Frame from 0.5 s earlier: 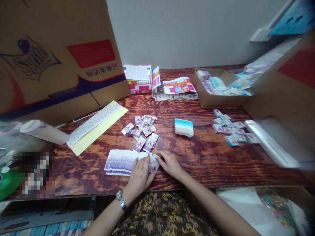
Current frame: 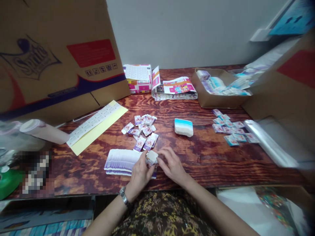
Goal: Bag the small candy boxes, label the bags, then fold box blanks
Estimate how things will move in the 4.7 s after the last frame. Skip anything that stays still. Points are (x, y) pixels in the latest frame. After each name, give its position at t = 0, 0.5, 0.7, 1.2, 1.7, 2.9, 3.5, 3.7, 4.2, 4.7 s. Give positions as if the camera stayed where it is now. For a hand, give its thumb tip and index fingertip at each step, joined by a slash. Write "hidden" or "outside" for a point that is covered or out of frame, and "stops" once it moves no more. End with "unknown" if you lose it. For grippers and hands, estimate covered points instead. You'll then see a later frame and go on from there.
small purple candy box: hidden hidden hidden (153, 169) (155, 162) (151, 160) hidden hidden hidden hidden
small purple candy box: hidden hidden hidden hidden hidden hidden (153, 165) (155, 162) (152, 157) (152, 159)
left hand: (152, 165)/(147, 151) (152, 167)/(152, 154) (152, 165)/(149, 150) (151, 144)/(142, 127) (157, 169)/(151, 151) (151, 164)/(147, 147) (152, 162)/(149, 147) (157, 170)/(152, 153) (151, 164)/(149, 151) (151, 165)/(147, 149)
right hand: (159, 159)/(156, 153) (157, 155)/(154, 152) (156, 158)/(152, 156) (152, 164)/(152, 146) (157, 157)/(155, 155) (155, 160)/(149, 156) (154, 164)/(153, 150) (158, 157)/(155, 153) (157, 163)/(154, 157) (155, 156)/(153, 154)

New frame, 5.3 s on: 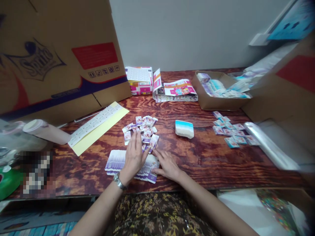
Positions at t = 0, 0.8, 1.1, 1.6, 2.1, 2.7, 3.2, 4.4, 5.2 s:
small purple candy box: (154, 172) (154, 157) (155, 161) (154, 160) hidden hidden hidden hidden hidden
small purple candy box: hidden hidden hidden hidden (153, 172) (158, 162) (156, 166) (152, 161) hidden
left hand: (149, 149)/(142, 134) (152, 166)/(149, 151) (154, 167)/(154, 156) (153, 166)/(150, 149) (149, 147)/(138, 131) (159, 173)/(156, 156) (159, 176)/(153, 158) (153, 166)/(149, 150) (158, 172)/(153, 154)
right hand: (153, 168)/(153, 149) (161, 160)/(158, 154) (158, 163)/(154, 161) (157, 158)/(156, 157) (153, 164)/(154, 146) (158, 164)/(158, 151) (158, 162)/(155, 156) (157, 161)/(152, 158) (158, 162)/(155, 154)

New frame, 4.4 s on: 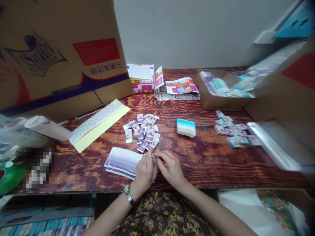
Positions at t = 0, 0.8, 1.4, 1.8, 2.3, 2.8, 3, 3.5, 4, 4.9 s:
small purple candy box: hidden (157, 163) (154, 157) (153, 160) hidden hidden hidden hidden hidden hidden
small purple candy box: hidden hidden hidden hidden (153, 168) (157, 163) (155, 160) (154, 159) (152, 159) (159, 146)
left hand: (155, 164)/(151, 148) (159, 171)/(155, 153) (153, 164)/(151, 152) (152, 166)/(151, 151) (151, 147)/(139, 132) (158, 171)/(154, 153) (154, 167)/(153, 154) (154, 165)/(154, 156) (151, 163)/(148, 147) (153, 169)/(151, 153)
right hand: (158, 159)/(153, 156) (160, 160)/(157, 152) (159, 165)/(155, 158) (157, 155)/(154, 153) (156, 156)/(156, 142) (159, 158)/(157, 150) (159, 156)/(156, 150) (160, 158)/(155, 154) (155, 162)/(149, 154) (158, 158)/(156, 154)

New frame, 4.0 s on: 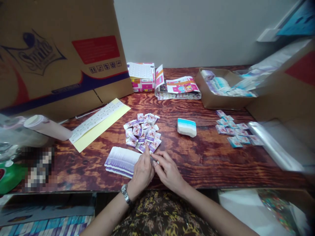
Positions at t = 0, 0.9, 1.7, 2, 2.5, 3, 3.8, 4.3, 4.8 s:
small purple candy box: (152, 159) (160, 146) (160, 146) (160, 146) (160, 146) (160, 146) (160, 146) (160, 146) hidden
small purple candy box: hidden hidden hidden hidden (152, 166) (154, 160) (152, 159) hidden hidden
pile of purple candy boxes: (144, 132) (144, 132) (144, 132) (144, 132) (144, 132) (144, 132) (144, 132) (142, 130) (137, 122)
left hand: (151, 162)/(148, 146) (154, 168)/(152, 153) (152, 166)/(152, 152) (151, 164)/(147, 147) (150, 153)/(144, 137) (152, 167)/(153, 153) (151, 165)/(148, 148) (152, 142)/(146, 126) (147, 131)/(150, 125)
right hand: (156, 162)/(150, 154) (158, 158)/(156, 153) (159, 154)/(155, 152) (156, 162)/(149, 156) (152, 168)/(151, 152) (158, 156)/(156, 152) (155, 157)/(152, 156) (159, 155)/(157, 144) (161, 155)/(158, 148)

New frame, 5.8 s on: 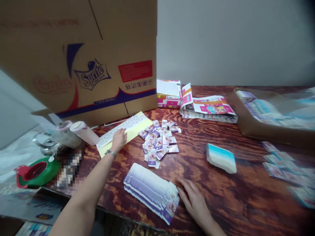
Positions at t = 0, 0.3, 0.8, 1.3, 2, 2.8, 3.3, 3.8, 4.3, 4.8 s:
small purple candy box: (170, 207) (170, 207) (170, 207) (170, 207) (170, 207) (170, 207) (170, 207) (170, 207) (170, 207) (176, 202)
yellow-backed label sheet: (124, 133) (126, 132) (121, 125) (116, 108) (200, 142) hidden hidden outside stops
left hand: (127, 133)/(126, 129) (122, 127)/(119, 125) (115, 120)/(114, 121) (106, 112)/(106, 111) (182, 152)/(188, 151) outside (239, 230)/(260, 234) (181, 179)/(187, 175) (166, 209)/(171, 199) (173, 218)/(173, 195)
right hand: (181, 190)/(178, 180) (179, 189)/(177, 179) (178, 187)/(177, 178) (178, 186)/(176, 178) (210, 176)/(201, 159) unknown

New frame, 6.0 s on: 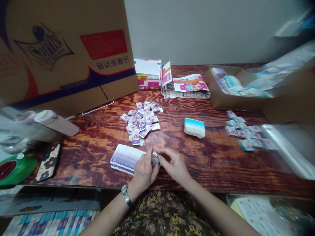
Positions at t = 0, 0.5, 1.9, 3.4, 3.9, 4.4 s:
small purple candy box: (155, 158) (153, 141) (153, 141) hidden hidden hidden
small purple candy box: hidden (154, 170) (156, 158) hidden hidden hidden
small purple candy box: hidden hidden hidden (153, 171) (157, 163) (156, 157)
left hand: (156, 164)/(152, 147) (155, 143)/(146, 126) (154, 163)/(151, 146) (151, 149)/(154, 138) (158, 170)/(154, 154) (156, 163)/(156, 154)
right hand: (159, 155)/(155, 153) (158, 157)/(160, 141) (158, 154)/(156, 152) (153, 170)/(154, 152) (160, 159)/(157, 154) (163, 164)/(157, 160)

